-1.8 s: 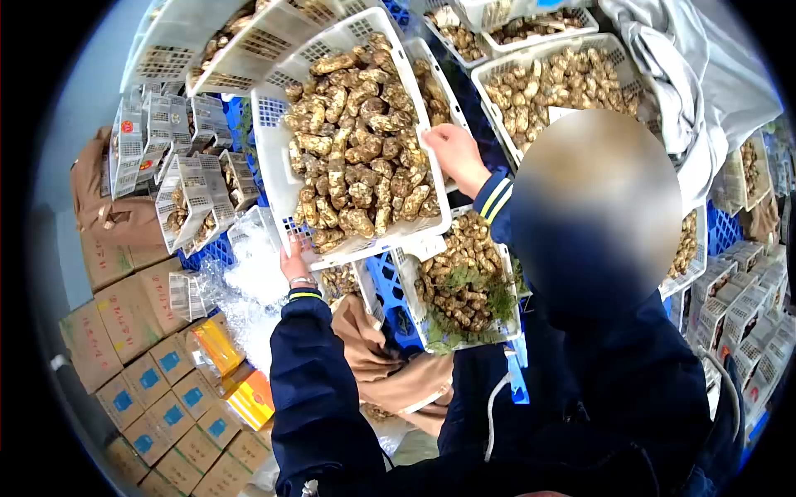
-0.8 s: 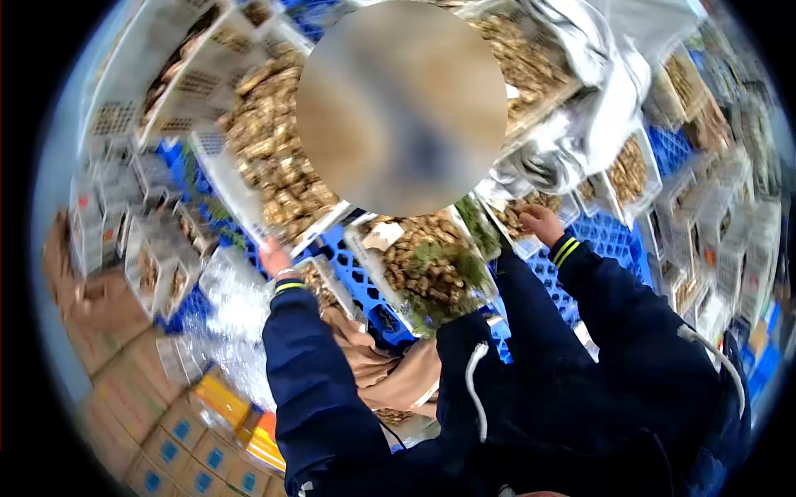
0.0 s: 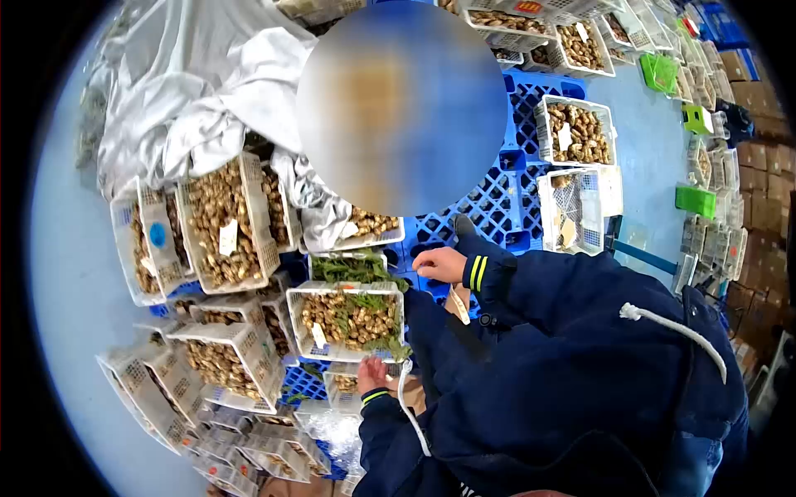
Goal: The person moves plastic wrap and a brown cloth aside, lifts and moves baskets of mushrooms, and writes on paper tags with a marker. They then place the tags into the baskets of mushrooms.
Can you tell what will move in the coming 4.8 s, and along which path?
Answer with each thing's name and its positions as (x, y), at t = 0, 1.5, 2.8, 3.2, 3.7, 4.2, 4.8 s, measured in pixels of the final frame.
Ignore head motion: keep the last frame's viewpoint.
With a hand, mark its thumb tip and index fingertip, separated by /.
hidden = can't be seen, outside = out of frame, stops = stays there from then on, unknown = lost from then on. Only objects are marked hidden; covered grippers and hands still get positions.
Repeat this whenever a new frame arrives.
white basket of mushrooms with a paper tag: (577, 132) (574, 131) (607, 109) (613, 104) (606, 128) (473, 150) (360, 173)
left hand: (360, 359)/(365, 353) (538, 134)/(526, 132) (571, 130)/(566, 135) (597, 152)/(593, 155) (591, 212)/(590, 209) (433, 291)/(433, 287) (416, 221)/(416, 216)
right hand: (420, 269)/(416, 264) (610, 146)/(620, 145) (639, 103)/(635, 103) (626, 73)/(618, 74) (598, 59)/(592, 64) (466, 42)/(464, 41) (389, 67)/(373, 71)

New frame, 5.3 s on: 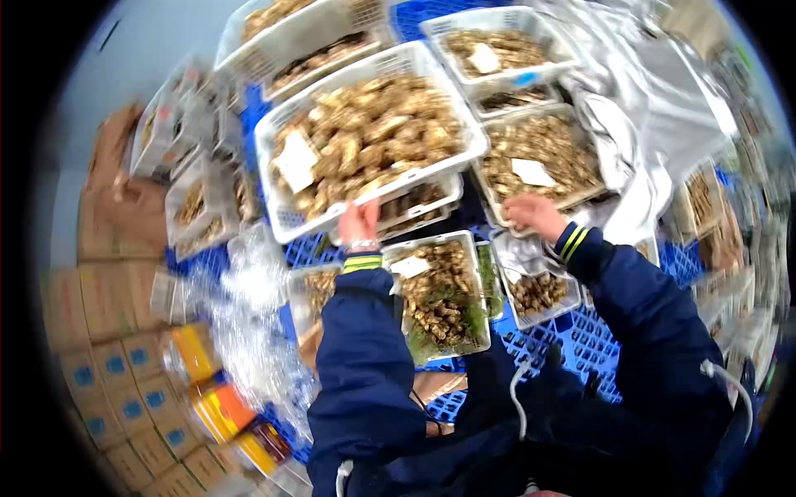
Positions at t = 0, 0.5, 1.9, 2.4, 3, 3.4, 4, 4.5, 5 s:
black marker pen: hidden hidden hidden (675, 463) (706, 451) (725, 406) (731, 402) (713, 416) (708, 389)
left hand: (345, 195)/(356, 191) (407, 288)/(412, 289) (680, 344)/(672, 344) (694, 393)/(687, 392) (696, 398)/(691, 398) (727, 406)/(733, 396) (721, 406)/(721, 398) (706, 420)/(703, 417) (695, 402)/(688, 397)
right hand: (512, 210)/(507, 199) (578, 369)/(573, 363) (668, 444)/(668, 438) (674, 470)/(675, 458) (709, 453)/(708, 449) (721, 408)/(720, 400) (742, 398)/(737, 394) (727, 405)/(725, 404) (722, 376)/(718, 375)

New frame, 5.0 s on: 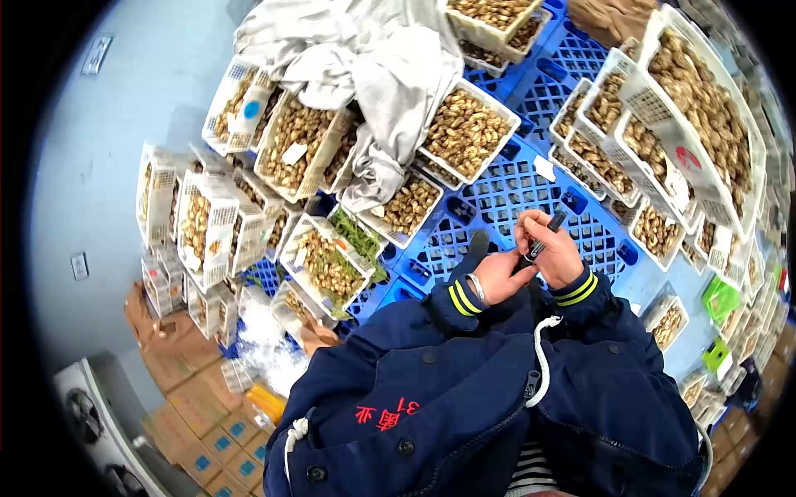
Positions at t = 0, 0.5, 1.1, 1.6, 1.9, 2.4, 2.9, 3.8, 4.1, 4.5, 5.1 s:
black marker pen: (539, 242) (528, 227) (676, 313) (691, 357) (689, 379) (689, 420) (693, 421) (637, 479) outside outside outside
left hand: (533, 266)/(523, 262) (520, 252)/(512, 258) (643, 316)/(622, 327) (708, 314)/(701, 311) (714, 350)/(709, 347) (713, 396)/(711, 394) (717, 388)/(716, 387) (659, 462)/(659, 461) (637, 489)/(638, 487) outside outside
right hand: (534, 216)/(524, 218) (520, 200)/(509, 203) (701, 308)/(699, 302) (701, 371)/(699, 351) (687, 400)/(690, 381) (687, 429)/(691, 418) (692, 427)/(695, 420) (640, 480)/(642, 475) outside outside outside

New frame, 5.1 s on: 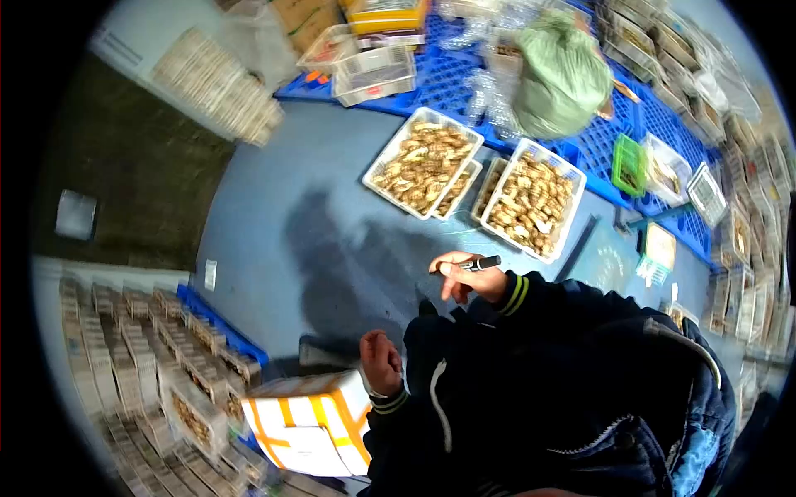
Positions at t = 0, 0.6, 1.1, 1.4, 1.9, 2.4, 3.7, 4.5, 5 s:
black marker pen: (469, 266) (643, 279) (731, 225) (748, 188) (741, 129) (669, 168) (709, 61) (695, 22) (704, 24)
cardboard paper tag: hidden hidden hidden (651, 169) (651, 169) (651, 169) (697, 45) (684, 11) outside
left hand: (379, 334)/(384, 331) (539, 238)/(539, 248) (653, 176)/(653, 181) (659, 100)/(658, 102) (666, 64)/(666, 67) (652, 74)/(652, 77) (680, 32)/(678, 36) (676, 8)/(677, 10) outside
right hand: (445, 263)/(433, 270) (634, 266)/(632, 263) (727, 212)/(724, 209) (746, 182)/(743, 181) (737, 122)/(738, 124) (666, 160)/(671, 167) (702, 56)/(705, 57) (691, 18)/(691, 20) (698, 19)/(698, 21)

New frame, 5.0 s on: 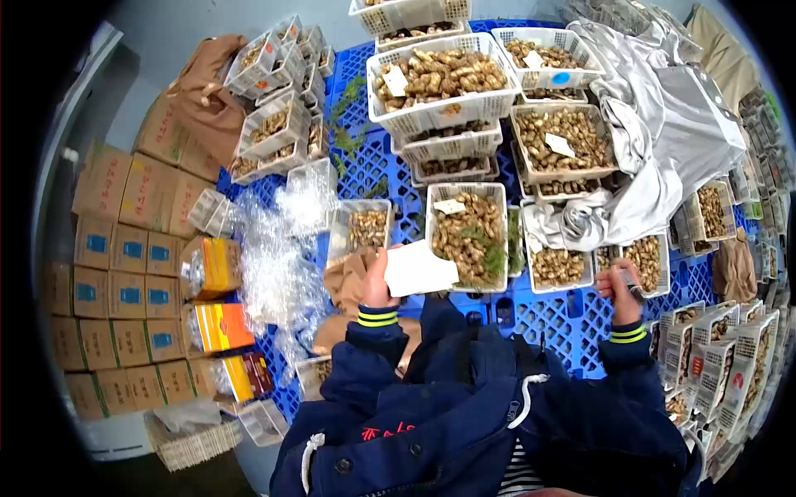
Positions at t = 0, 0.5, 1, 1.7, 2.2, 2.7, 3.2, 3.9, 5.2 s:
white basket of mushrooms with a paper tag: (442, 82) (442, 82) (440, 80) (438, 120) (487, 220) (451, 122) (430, 81) stops
black marker pen: (632, 287) (616, 130) (541, 61) hidden hidden hidden (517, 46) (456, 147) (450, 191)
cardboard paper tag: (419, 268) (351, 154) (353, 108) (370, 96) (409, 150) (370, 97) (367, 74) (421, 139) (422, 183)
left hand: (380, 247)/(401, 243) (322, 139)/(339, 139) (329, 94)/(342, 97) (354, 82)/(367, 87) (405, 131)/(416, 143) (355, 82)/(369, 88) (350, 63)/(362, 68) (434, 124)/(444, 139) (441, 161)/(448, 178)
right hand: (616, 265)/(614, 260) (597, 113)/(597, 113) (528, 60)/(532, 55) (526, 105)/(529, 102) (584, 270)/(593, 271) (558, 101)/(561, 99) (508, 42)/(508, 43) (444, 134)/(446, 139) (439, 171)/(446, 177)

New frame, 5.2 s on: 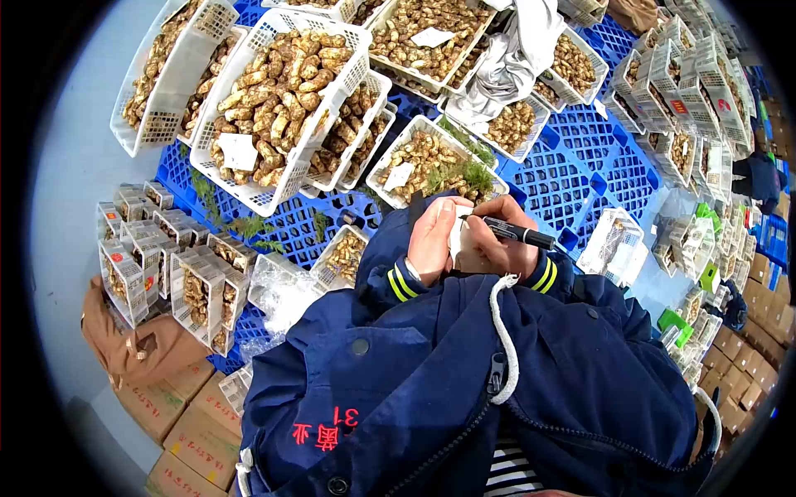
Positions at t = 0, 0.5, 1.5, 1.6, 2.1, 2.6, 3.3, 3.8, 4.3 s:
black marker pen: (510, 230) (530, 237) (522, 223) (519, 221) (513, 218) (528, 221) (530, 245) (516, 234) (519, 233)
cardboard paper tag: (468, 244) (474, 239) (474, 234) (474, 234) (473, 234) (472, 222) (472, 217) stops
left hand: (447, 199)/(468, 205) (447, 197)/(469, 201) (453, 191)/(472, 195) (455, 191)/(474, 197) (452, 191)/(472, 196) (438, 183)/(459, 186) (434, 181)/(455, 187) stops
right hand: (476, 220)/(481, 214) (494, 227)/(498, 222) (487, 213)/(491, 208) (484, 212)/(488, 207) (482, 209)/(486, 205) (492, 209)/(491, 210) (506, 235)/(509, 234) (484, 227)/(491, 221) (487, 227)/(493, 223)

